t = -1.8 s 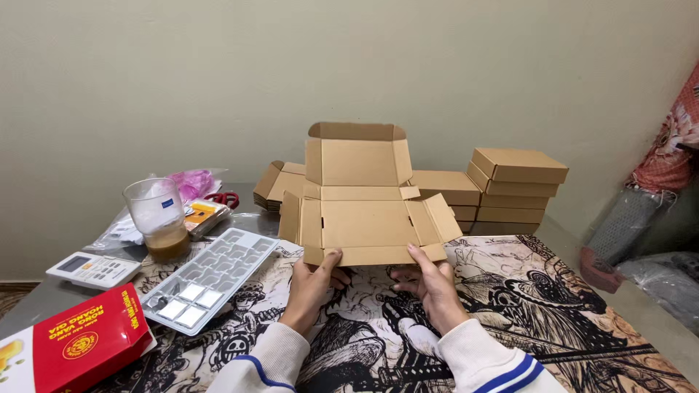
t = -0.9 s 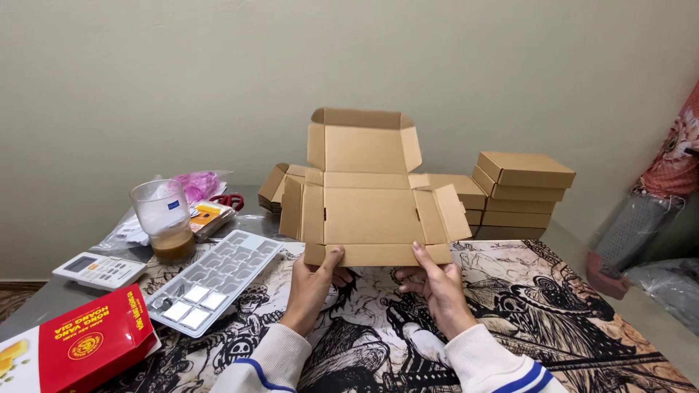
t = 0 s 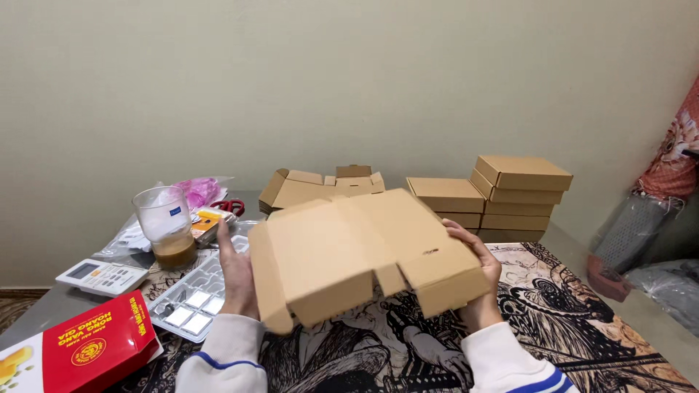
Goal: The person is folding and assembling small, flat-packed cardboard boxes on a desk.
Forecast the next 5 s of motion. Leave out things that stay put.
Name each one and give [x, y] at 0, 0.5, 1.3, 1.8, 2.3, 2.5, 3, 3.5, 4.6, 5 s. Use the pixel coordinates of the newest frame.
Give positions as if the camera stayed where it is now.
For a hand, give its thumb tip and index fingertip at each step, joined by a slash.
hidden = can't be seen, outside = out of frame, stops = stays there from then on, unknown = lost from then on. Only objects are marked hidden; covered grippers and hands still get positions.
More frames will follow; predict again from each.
unfolded brown cardboard box: [366, 251] [359, 256] [343, 257] [350, 256] [370, 235] [373, 215] [376, 207] [374, 213] [397, 202] [374, 209]
left hand: [220, 224]/[274, 223] [283, 238]/[287, 236] [258, 220]/[279, 206] [259, 220]/[288, 206] [254, 230]/[285, 211] [257, 237]/[283, 212] [268, 225]/[272, 229] [250, 206]/[253, 206] [371, 268]/[377, 262] [347, 257]/[364, 275]
right hand: [449, 247]/[448, 230] [477, 244]/[471, 216] [506, 230]/[451, 214] [431, 241]/[404, 242] [382, 292]/[390, 271] [397, 261]/[395, 264] [467, 233]/[459, 260] [475, 226]/[465, 242] [418, 260]/[418, 265] [417, 254]/[417, 258]

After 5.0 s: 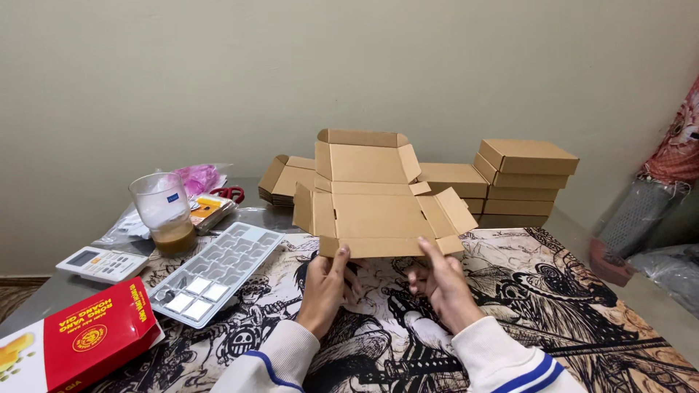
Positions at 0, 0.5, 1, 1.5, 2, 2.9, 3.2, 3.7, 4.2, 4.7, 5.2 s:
unfolded brown cardboard box: [374, 196] [370, 181] [372, 185] [373, 182] [372, 182] [378, 176] [369, 200] [374, 199] [371, 189] [370, 204] [371, 199]
left hand: [346, 245]/[364, 264] [334, 236]/[357, 262] [331, 238]/[346, 255] [328, 239]/[342, 250] [336, 242]/[338, 250] [329, 242]/[320, 237] stops
right hand: [417, 241]/[417, 246] [425, 236]/[422, 251] [425, 234]/[423, 251] [426, 235]/[424, 251] [425, 235]/[423, 251] [429, 239]/[436, 247] [428, 239]/[434, 249] [430, 242]/[435, 255] [430, 238]/[435, 247] [434, 241]/[433, 243] [432, 239]/[429, 244]

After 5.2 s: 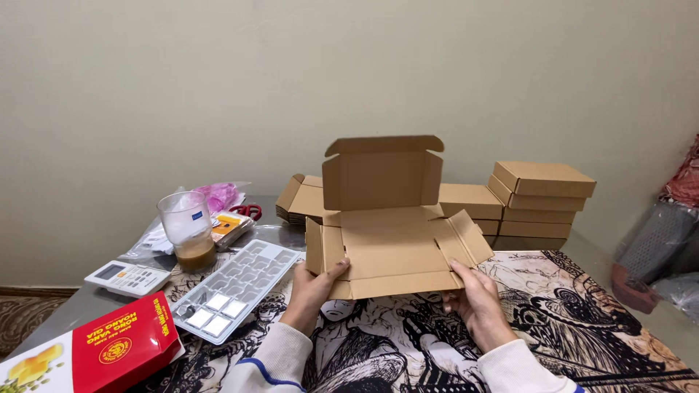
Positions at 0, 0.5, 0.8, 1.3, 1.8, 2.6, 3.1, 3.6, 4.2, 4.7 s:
unfolded brown cardboard box: [388, 221] [387, 224] [393, 218] [388, 216] [375, 207] [380, 208] [383, 208] [382, 202] [384, 195] [380, 201]
left hand: [349, 261]/[337, 255] [348, 252]/[337, 253] [374, 272]/[376, 279] [377, 273]/[378, 280] [367, 268]/[365, 272] [373, 272]/[379, 282] [362, 264]/[364, 268] stops

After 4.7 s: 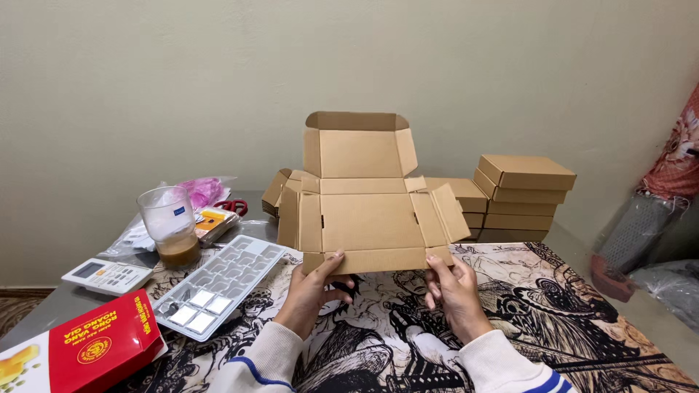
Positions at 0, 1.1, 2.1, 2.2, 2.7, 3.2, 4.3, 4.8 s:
unfolded brown cardboard box: [365, 194] [374, 197] [385, 195] [385, 197] [389, 203] [393, 203] [398, 205] [398, 215]
left hand: [344, 253]/[344, 259] [351, 257]/[352, 267] [353, 261]/[353, 269] [350, 261]/[349, 273] [354, 266]/[358, 272] [360, 269]/[363, 277] [369, 274]/[374, 282] [378, 279]/[382, 288]
right hand: [428, 256]/[432, 265] [427, 253]/[419, 267] [430, 254]/[436, 262] [432, 254]/[439, 259] [424, 259]/[433, 269] [421, 261]/[421, 267] [406, 267]/[406, 280] [399, 271]/[401, 282]

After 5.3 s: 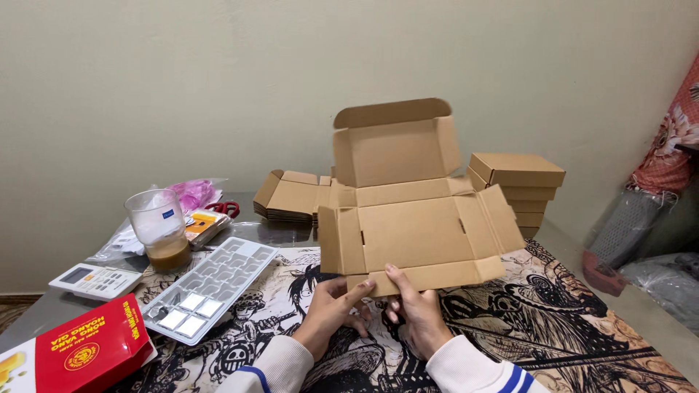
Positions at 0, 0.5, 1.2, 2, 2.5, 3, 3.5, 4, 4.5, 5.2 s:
unfolded brown cardboard box: [405, 201] [409, 201] [410, 207] [407, 190] [408, 187] [399, 197] [385, 197] [368, 201] [357, 201] [336, 212]
left hand: [376, 283]/[377, 289] [374, 286]/[379, 293] [381, 292]/[378, 311] [355, 268]/[355, 286] [345, 259]/[345, 272] [345, 262]/[344, 264] [332, 254]/[332, 254] [319, 250]/[316, 255] [315, 253]/[316, 252] [332, 259]/[328, 262]
right hand: [387, 267]/[388, 285] [383, 271]/[386, 283] [377, 273]/[381, 299] [377, 274]/[383, 277] [372, 281]/[375, 289] [374, 279]/[378, 288] [369, 281]/[376, 292] [364, 290]/[371, 295] [375, 282]/[379, 290] [388, 275]/[389, 278]

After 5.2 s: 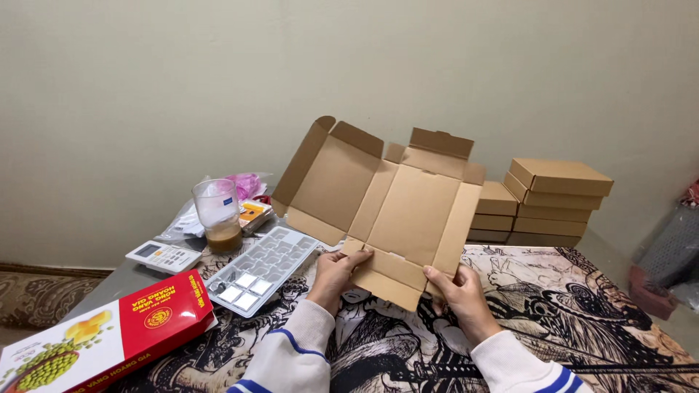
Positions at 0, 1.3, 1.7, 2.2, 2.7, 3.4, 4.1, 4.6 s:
unfolded brown cardboard box: [379, 207] [373, 222] [374, 218] [374, 221] [407, 201] [430, 207] [408, 205] [393, 210]
left hand: [374, 251]/[369, 254] [391, 264]/[392, 268] [393, 266]/[393, 271] [378, 267]/[374, 268] [370, 237]/[398, 236] [377, 242]/[386, 237] [378, 253]/[376, 256] [384, 255]/[376, 254]
right hand: [426, 270]/[427, 273] [424, 269]/[426, 262] [424, 269]/[423, 266] [442, 261]/[437, 258] [449, 260]/[454, 259] [456, 256]/[474, 271] [448, 259]/[462, 271] [442, 263]/[453, 279]

